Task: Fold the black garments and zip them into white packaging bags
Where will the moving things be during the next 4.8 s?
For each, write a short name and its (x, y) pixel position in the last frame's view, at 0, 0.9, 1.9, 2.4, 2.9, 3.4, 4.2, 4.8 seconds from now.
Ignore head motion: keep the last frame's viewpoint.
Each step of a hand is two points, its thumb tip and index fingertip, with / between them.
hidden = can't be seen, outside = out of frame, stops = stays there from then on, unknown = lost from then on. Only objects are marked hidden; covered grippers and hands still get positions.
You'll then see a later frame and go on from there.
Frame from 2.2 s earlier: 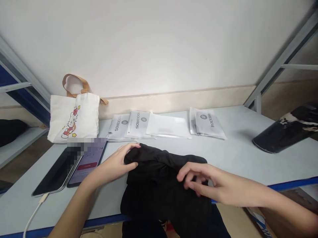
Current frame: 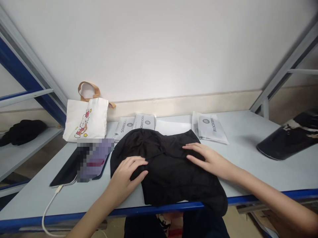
black balaclava: (169, 168) (169, 167) (179, 168) (177, 170) (179, 176) (179, 176) (177, 171) (175, 168)
left hand: (143, 171)/(146, 165) (113, 165)/(110, 158) (162, 162)/(163, 146) (142, 133)/(138, 123) (131, 165)/(140, 151) (136, 191)/(144, 176) (141, 173)/(139, 159) (139, 168)/(135, 157)
right hand: (189, 159)/(182, 150) (192, 152)/(187, 146) (197, 147)/(193, 144) (190, 133)/(190, 132) (215, 159)/(210, 157) (220, 194)/(214, 179) (218, 169)/(209, 161) (217, 173)/(210, 163)

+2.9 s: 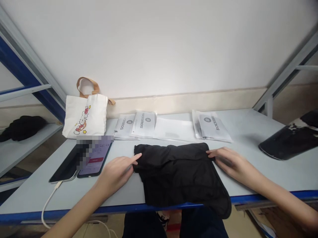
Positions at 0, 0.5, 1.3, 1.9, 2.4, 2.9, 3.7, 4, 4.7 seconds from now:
black balaclava: (179, 175) (179, 175) (177, 170) (175, 167) (175, 163) (172, 163) (197, 152) (196, 155) (188, 177)
left hand: (130, 163)/(139, 149) (135, 189)/(143, 174) (140, 171)/(138, 157) (138, 166)/(135, 155) (151, 176)/(155, 156) (132, 166)/(123, 146) (207, 152)/(204, 130) (212, 173)/(212, 144) (187, 204)/(200, 185)
right hand: (216, 158)/(210, 156) (220, 193)/(214, 178) (219, 168)/(210, 160) (217, 173)/(211, 162) (205, 168)/(200, 148) (160, 179)/(164, 150) unknown

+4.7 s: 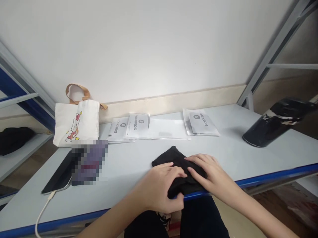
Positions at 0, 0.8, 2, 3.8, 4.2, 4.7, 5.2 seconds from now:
black balaclava: (180, 171) (170, 179) (170, 155) hidden (160, 146) (164, 135) (161, 135)
frosted white zip bag: (168, 129) (165, 127) (166, 129) (160, 143) (160, 138) stops
left hand: (179, 194)/(190, 176) (170, 201)/(175, 178) (164, 154)/(172, 150) unknown
right hand: (191, 166)/(185, 157) (169, 135)/(168, 136) (172, 129)/(171, 131) (152, 148)/(149, 153) (165, 151)/(157, 142) (173, 148)/(170, 149) (182, 151)/(181, 151)

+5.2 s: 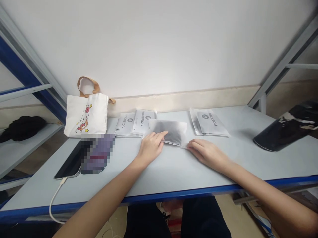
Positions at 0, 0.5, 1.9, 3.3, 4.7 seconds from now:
black balaclava: (169, 132) (170, 132) (165, 133) (176, 129) (192, 116)
frosted white zip bag: (169, 134) (170, 133) (169, 134) (177, 130) (194, 120)
left hand: (160, 140)/(167, 133) (171, 145)/(175, 134) (183, 146)/(184, 145) (152, 125)/(153, 124) (158, 136)/(158, 126)
right hand: (190, 149)/(188, 149) (187, 149)/(183, 144) (193, 150)/(186, 146) (198, 145)/(197, 138) (189, 121)/(189, 121)

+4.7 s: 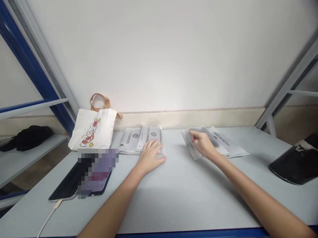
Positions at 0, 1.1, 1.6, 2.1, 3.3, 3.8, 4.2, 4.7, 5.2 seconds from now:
frosted white zip bag: (150, 139) (159, 142) (153, 152) (161, 150) (172, 143) (167, 144) (162, 144) (164, 137) (166, 140)
black balaclava: hidden (166, 142) (167, 147) (170, 151) (176, 143) (172, 142) (162, 144) (176, 161) (173, 168)
left hand: (163, 155)/(163, 144) (143, 138)/(139, 133) (176, 149)/(174, 149) (170, 144)/(167, 145) (160, 144)/(164, 141) (171, 152)/(175, 143) (161, 149)/(161, 141) (166, 150)/(167, 151) (161, 152)/(161, 146)
right hand: (196, 141)/(196, 142) (186, 141)/(185, 142) (182, 152)/(174, 151) (186, 146)/(180, 146) (195, 134)/(191, 135) (188, 138)/(184, 140) (180, 147)/(176, 146) (190, 140)/(183, 133) (177, 161)/(169, 149)

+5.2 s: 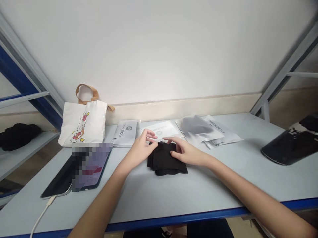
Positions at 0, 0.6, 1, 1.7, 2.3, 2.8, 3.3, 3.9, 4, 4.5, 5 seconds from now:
black balaclava: (167, 159) (186, 149) (191, 167) (189, 170) (183, 172) (180, 176) (178, 176) (175, 176) (175, 176) (185, 177) (180, 176)
left hand: (155, 143)/(154, 137) (153, 152)/(155, 142) (157, 161)/(162, 143) (157, 141)/(160, 130) (142, 171)/(153, 158) (142, 170)/(145, 153) (139, 176)/(136, 158) (118, 165)/(104, 151) (120, 168)/(109, 153) (161, 167)/(155, 141) (149, 141)/(145, 130)
right hand: (172, 151)/(163, 140) (212, 110)/(199, 127) (195, 145)/(189, 142) (188, 151)/(183, 142) (199, 119)/(197, 119) (185, 184)/(174, 159) (196, 166)/(190, 151) (197, 166)/(190, 152) (197, 166)/(190, 152) (197, 166)/(190, 152) (200, 147)/(196, 135)

